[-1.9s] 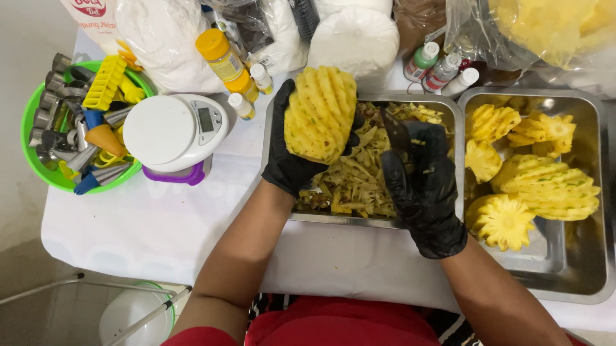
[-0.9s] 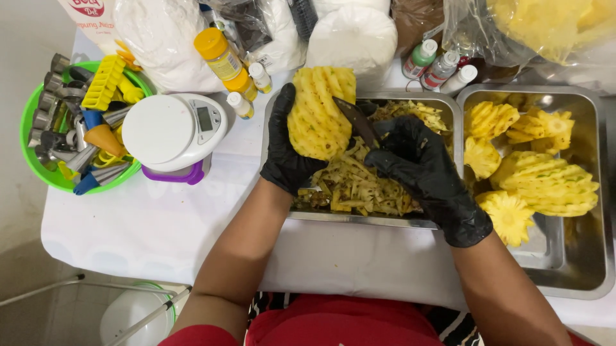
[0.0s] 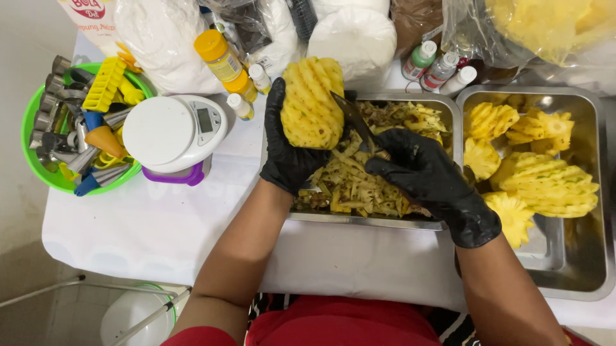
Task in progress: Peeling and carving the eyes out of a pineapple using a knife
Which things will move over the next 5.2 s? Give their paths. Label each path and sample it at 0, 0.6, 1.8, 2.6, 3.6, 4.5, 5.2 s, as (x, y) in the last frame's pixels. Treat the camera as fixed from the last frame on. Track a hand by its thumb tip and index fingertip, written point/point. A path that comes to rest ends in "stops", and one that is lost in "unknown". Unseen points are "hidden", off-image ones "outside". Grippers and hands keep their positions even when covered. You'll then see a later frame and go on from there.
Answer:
peeled pineapple with spiral grooves: (313, 103) (311, 97) (318, 100) (316, 99) (325, 105) (341, 114) (338, 113)
knife with wooden handle: (363, 131) (402, 105) (342, 145) (334, 142) (334, 139) (373, 132) (363, 126)
left hand: (284, 78)/(322, 62) (279, 76)/(312, 57) (282, 83)/(321, 73) (283, 88)/(314, 67) (286, 90)/(316, 72) (323, 88)/(331, 72) (325, 88)/(312, 62)
right hand: (371, 163)/(375, 146) (394, 134)/(402, 128) (357, 161)/(362, 141) (357, 158)/(359, 145) (362, 157)/(366, 144) (361, 151)/(373, 140) (362, 144)/(377, 134)

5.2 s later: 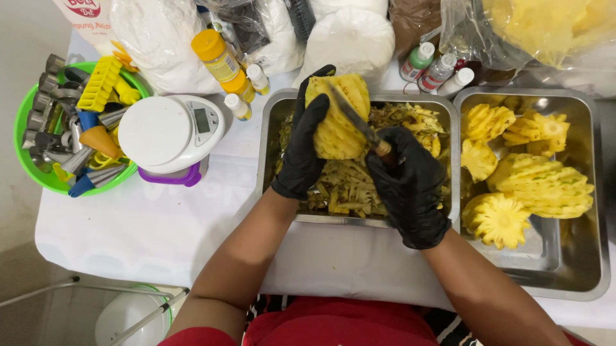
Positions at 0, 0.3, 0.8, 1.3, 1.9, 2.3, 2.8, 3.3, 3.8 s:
peeled pineapple with spiral grooves: (338, 115) (325, 110) (322, 109) (330, 115) (329, 109) (336, 113) (323, 105) stops
knife with wooden handle: (364, 129) (362, 141) (343, 153) (337, 151) (345, 141) (393, 120) (420, 105) (373, 152) (338, 150)
left hand: (325, 91)/(313, 64) (291, 79)/(317, 66) (290, 92)/(321, 72) (293, 94)/(320, 74) (307, 95)/(331, 83) (315, 86)/(325, 77) (288, 83)/(331, 72) (293, 81)/(329, 67) (294, 86)/(326, 73)
right hand: (362, 147)/(378, 137) (356, 157)/(374, 150) (361, 171)/(373, 149) (354, 174)/(369, 148) (364, 156)/(377, 153) (367, 152)/(393, 132) (420, 136)/(412, 122) (375, 159)/(381, 137) (353, 163)/(361, 154)

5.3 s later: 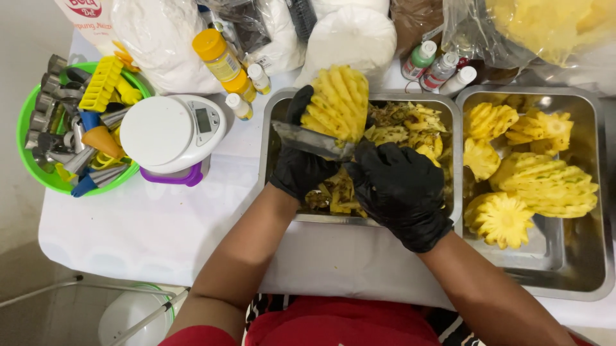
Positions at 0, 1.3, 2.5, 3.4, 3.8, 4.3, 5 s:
peeled pineapple with spiral grooves: (336, 108) (328, 109) (334, 109) (335, 115) (333, 114) (333, 113) (304, 102)
knife with wooden handle: (329, 147) (356, 132) (332, 153) (335, 150) (347, 137) (383, 129) (382, 100)
left hand: (349, 139)/(312, 107) (300, 87)/(337, 82) (309, 102)/(330, 82) (314, 91)/(339, 85) (312, 90)/(340, 81) (306, 82)/(333, 69) (266, 88)/(303, 70)
right hand: (352, 158)/(362, 149) (373, 155)/(382, 122) (360, 160)/(356, 128) (368, 157)/(355, 129) (365, 171)/(359, 131) (371, 172)/(382, 137) (378, 162)/(395, 131)

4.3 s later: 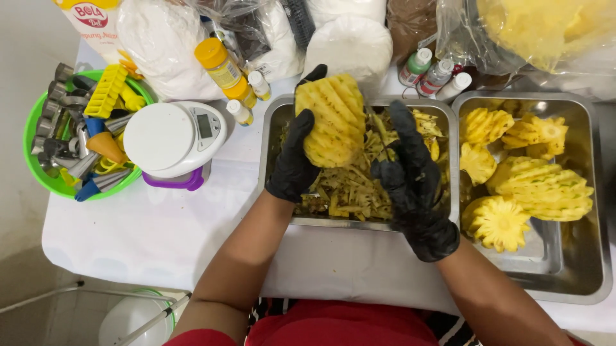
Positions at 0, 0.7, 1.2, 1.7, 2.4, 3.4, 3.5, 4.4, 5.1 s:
peeled pineapple with spiral grooves: (331, 119) (303, 108) (308, 108) (308, 109) (309, 107) (311, 109) (314, 110) (368, 140) (375, 137)
knife with wooden handle: (381, 135) (379, 106) (383, 108) (379, 128) (398, 109) (410, 110) (406, 113) (413, 108) (433, 118)
left hand: (304, 90)/(331, 76) (266, 95)/(301, 78) (270, 93)/(308, 76) (269, 94)/(313, 68) (271, 92)/(313, 70) (273, 94)/(314, 72) (277, 93)/(317, 77) (379, 175)/(367, 106) (384, 154)/(367, 97)
right hand: (370, 176)/(380, 142) (376, 166)/(393, 136) (376, 157)/(398, 127) (393, 147)/(396, 132) (404, 136)/(388, 131) (380, 144)/(396, 136) (382, 143)/(396, 134) (387, 146)/(404, 120) (406, 142)/(415, 126)

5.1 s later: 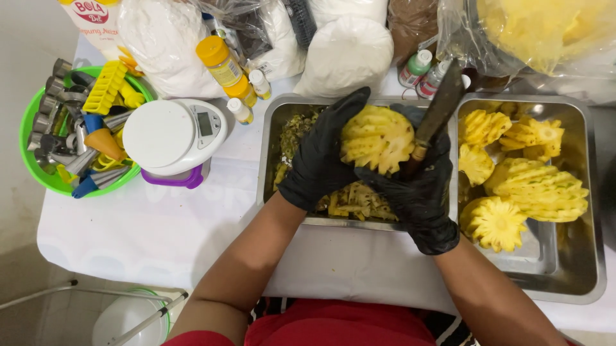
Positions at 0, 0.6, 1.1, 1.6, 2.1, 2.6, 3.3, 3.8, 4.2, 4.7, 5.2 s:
peeled pineapple with spiral grooves: (376, 139) (375, 130) (374, 128) (357, 115) (347, 112) (338, 116) (349, 130) (333, 128) (335, 130) (337, 130) (338, 134)
knife with wooden handle: (433, 121) (438, 114) (430, 116) (432, 127) (379, 142) (377, 150) (374, 156) (360, 154) (363, 154) (362, 161) (359, 166)
left hand: (387, 157)/(370, 100) (379, 169)/(362, 97) (360, 129)/(357, 96) (349, 147)/(337, 86) (342, 131)/(327, 73) (339, 163)/(318, 75) (324, 121)/(334, 84) (308, 97)/(326, 85) (314, 100)/(325, 87) (317, 100)/(325, 87) (315, 107)/(318, 86)
right hand: (406, 145)/(415, 129) (408, 151)/(415, 134) (409, 156)/(416, 139) (409, 158)/(415, 140) (405, 156)/(409, 139) (410, 158)/(413, 140) stops

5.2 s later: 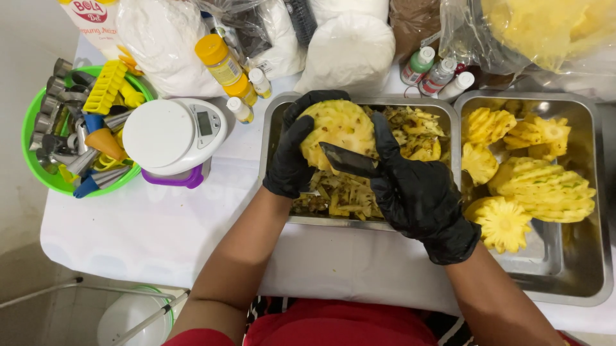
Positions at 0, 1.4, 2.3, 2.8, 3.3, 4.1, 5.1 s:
peeled pineapple with spiral grooves: (338, 134) (345, 141) (340, 128) (339, 122) (339, 131) (313, 114) (327, 121)
knife with wooden handle: (360, 164) (387, 140) (364, 163) (371, 148) (413, 135) (389, 145) (408, 136)
left hand: (315, 106)/(317, 84) (328, 111)/(330, 89) (342, 121)/(336, 93) (345, 131)/(318, 87) (361, 151)/(311, 110) (319, 118)/(263, 83) (347, 135)/(296, 87)
right hand: (417, 156)/(412, 137) (421, 153)/(412, 134) (419, 147)/(407, 130) (415, 132)/(395, 108) (417, 134)/(395, 106) (399, 176)/(425, 126) (401, 134)/(393, 132)

